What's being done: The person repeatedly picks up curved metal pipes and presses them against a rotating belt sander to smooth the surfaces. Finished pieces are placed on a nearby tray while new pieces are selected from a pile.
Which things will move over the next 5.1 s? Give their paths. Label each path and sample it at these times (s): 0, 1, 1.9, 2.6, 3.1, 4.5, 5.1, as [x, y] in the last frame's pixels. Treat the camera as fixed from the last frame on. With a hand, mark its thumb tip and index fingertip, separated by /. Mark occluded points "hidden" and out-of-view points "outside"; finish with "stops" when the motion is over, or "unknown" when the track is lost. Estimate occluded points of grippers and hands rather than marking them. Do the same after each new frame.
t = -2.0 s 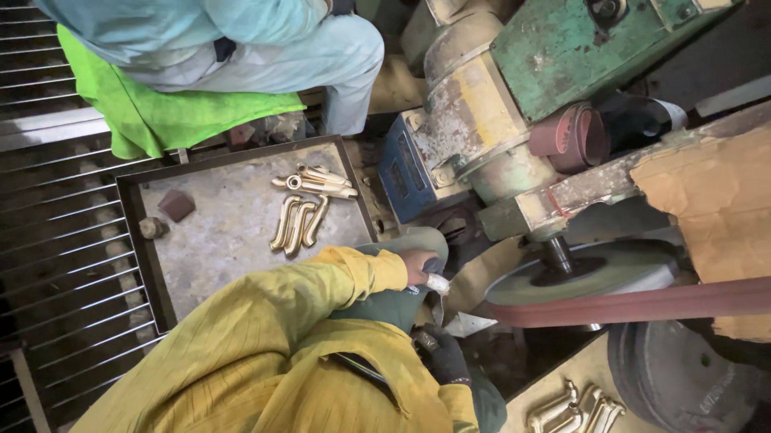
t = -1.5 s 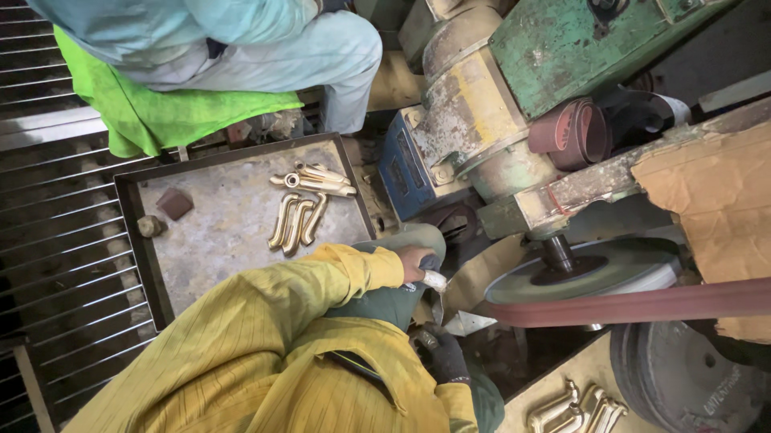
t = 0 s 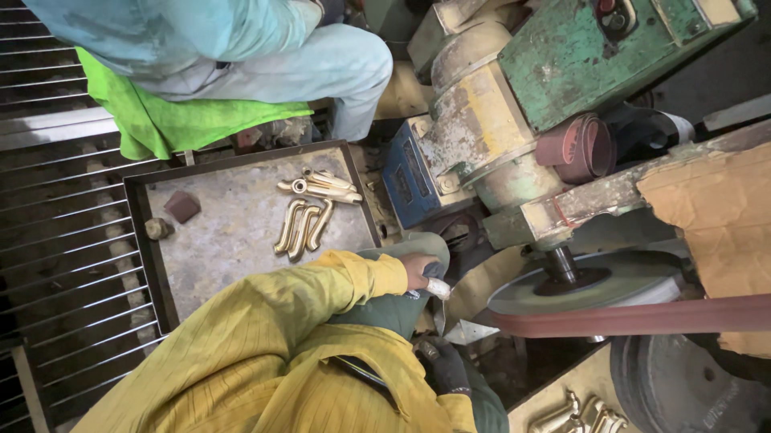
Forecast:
left hand: [437, 287]/[437, 267] [433, 287]/[438, 265] [436, 285]/[440, 262] [268, 205]/[252, 200] [279, 208]/[269, 196] [311, 230]/[318, 207] [331, 247]/[342, 235]
right hand: [424, 344]/[421, 341] [426, 345]/[423, 340] [426, 343]/[423, 340] [412, 319]/[411, 314] [412, 320]/[410, 315] [419, 352]/[419, 343] [426, 339]/[424, 334]

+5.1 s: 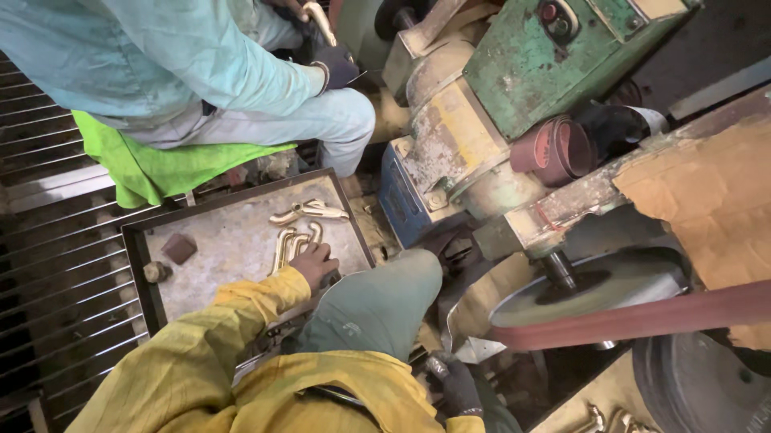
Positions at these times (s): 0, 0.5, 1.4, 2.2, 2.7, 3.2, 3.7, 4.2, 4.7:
left hand: [325, 279]/[336, 266] [337, 281]/[344, 257] [351, 271]/[358, 263] [351, 273]/[359, 265] [351, 275]/[364, 261] [352, 276]/[362, 265] [345, 278]/[357, 271] [345, 279]/[355, 270] [345, 277]/[357, 265]
right hand: [433, 362]/[431, 356] [433, 362]/[432, 354] [421, 372]/[418, 370] [426, 371]/[424, 368] [429, 370]/[427, 368] [423, 370]/[418, 374] [412, 380]/[413, 375] [429, 368]/[427, 370] [427, 374]/[426, 369]

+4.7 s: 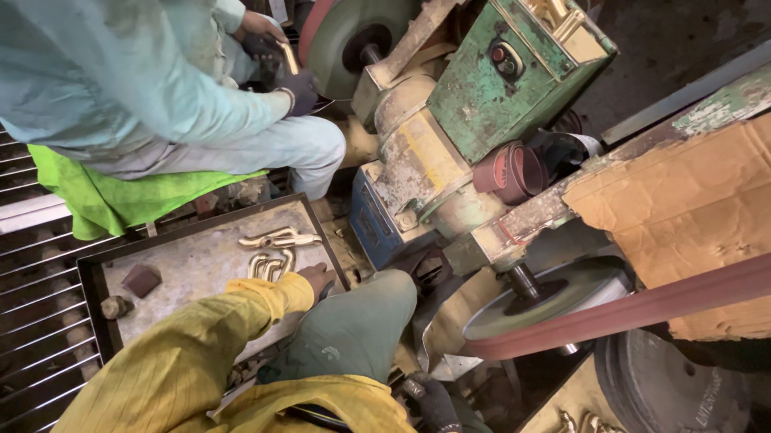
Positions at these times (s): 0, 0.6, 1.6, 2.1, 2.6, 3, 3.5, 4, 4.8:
left hand: [321, 292]/[333, 280] [328, 282]/[333, 274] [322, 289]/[334, 273] [316, 297]/[330, 275] [315, 296]/[323, 281] [324, 281]/[329, 267] [318, 272]/[322, 264] [311, 286]/[322, 277] [293, 243]/[302, 228]
right hand: [408, 383]/[407, 378] [409, 386]/[407, 383] [397, 383]/[394, 388] [402, 381]/[400, 380] [407, 382]/[405, 379] [407, 371]/[405, 370] [400, 373]/[402, 368] [399, 369]/[399, 365] [401, 337]/[404, 330]

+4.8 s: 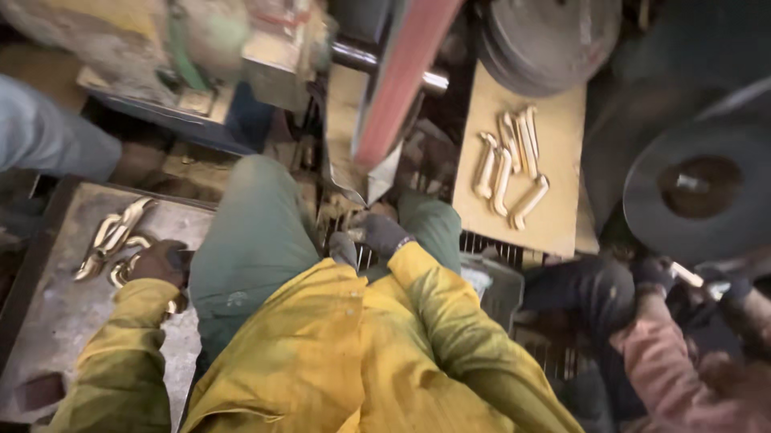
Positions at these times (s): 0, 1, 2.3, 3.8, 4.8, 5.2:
curved brass pipe: hidden [319, 207] [326, 198] [311, 171] [341, 201] [354, 175]
left hand: [190, 261]/[185, 242] [287, 235]/[279, 176] [285, 210]/[283, 178] [253, 171]/[248, 161] [302, 192]/[301, 166] [309, 177]/[303, 153]
right hand: [350, 236]/[352, 228] [363, 222]/[367, 183] [363, 215]/[384, 167] [350, 166]/[340, 166] [367, 227]/[364, 196] [379, 198]/[385, 168]

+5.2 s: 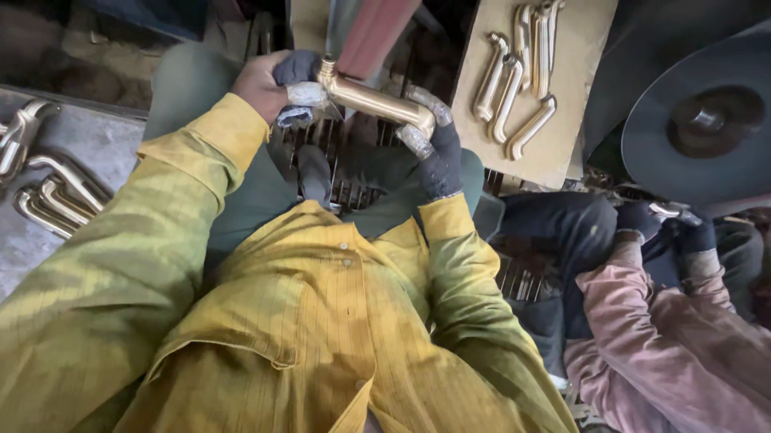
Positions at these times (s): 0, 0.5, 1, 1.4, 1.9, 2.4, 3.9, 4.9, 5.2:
curved brass pipe: [376, 102] [364, 101] [366, 104] [372, 125] [373, 102] [361, 97] [348, 101] [342, 101] [336, 95]
left hand: [319, 97]/[314, 64] [318, 93]/[309, 66] [321, 98]/[317, 77] [326, 132]/[312, 84] [331, 112]/[314, 65] [332, 106]/[308, 58] [307, 101]/[297, 79] [314, 101]/[295, 80] [307, 95]/[295, 60]
right hand: [404, 136]/[415, 99] [407, 114]/[401, 100] [414, 98]/[393, 113] [405, 143]/[406, 116] [394, 135]/[413, 99] [410, 108]/[400, 113] [395, 91]/[380, 114] [386, 95]/[372, 122] [379, 106]/[375, 103]

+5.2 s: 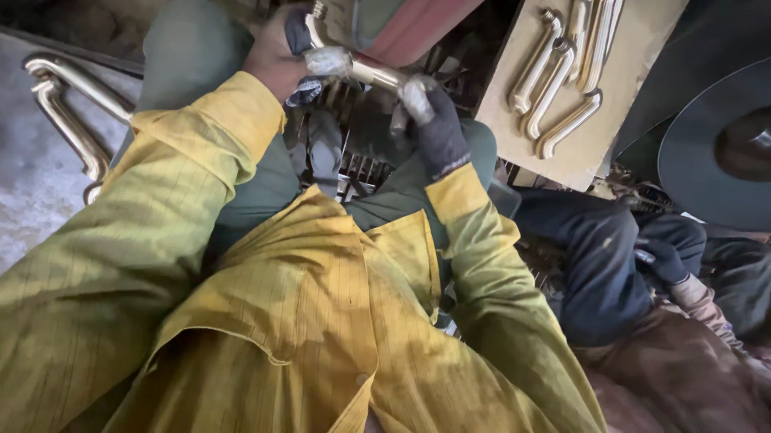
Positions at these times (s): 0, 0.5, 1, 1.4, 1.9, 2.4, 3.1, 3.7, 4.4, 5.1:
curved brass pipe: [365, 69] [364, 74] [370, 72] [362, 70] [360, 72] [364, 68] [383, 102] [500, 125] [599, 140] [601, 121]
left hand: [333, 63]/[324, 22] [330, 52]/[316, 17] [328, 55]/[319, 22] [317, 43]/[299, 16] [313, 40]/[308, 17] [326, 43]/[321, 25] [367, 145]/[390, 69] [327, 110]/[334, 62] [304, 87]/[299, 58] [291, 79]/[286, 42]
right hand: [412, 88]/[406, 84] [413, 90]/[402, 88] [404, 100]/[409, 87] [400, 102]/[402, 87] [410, 94]/[400, 91] [414, 88]/[404, 87] [356, 191]/[387, 135] [499, 172]/[489, 155] [558, 156]/[569, 157] [479, 123]/[514, 99]

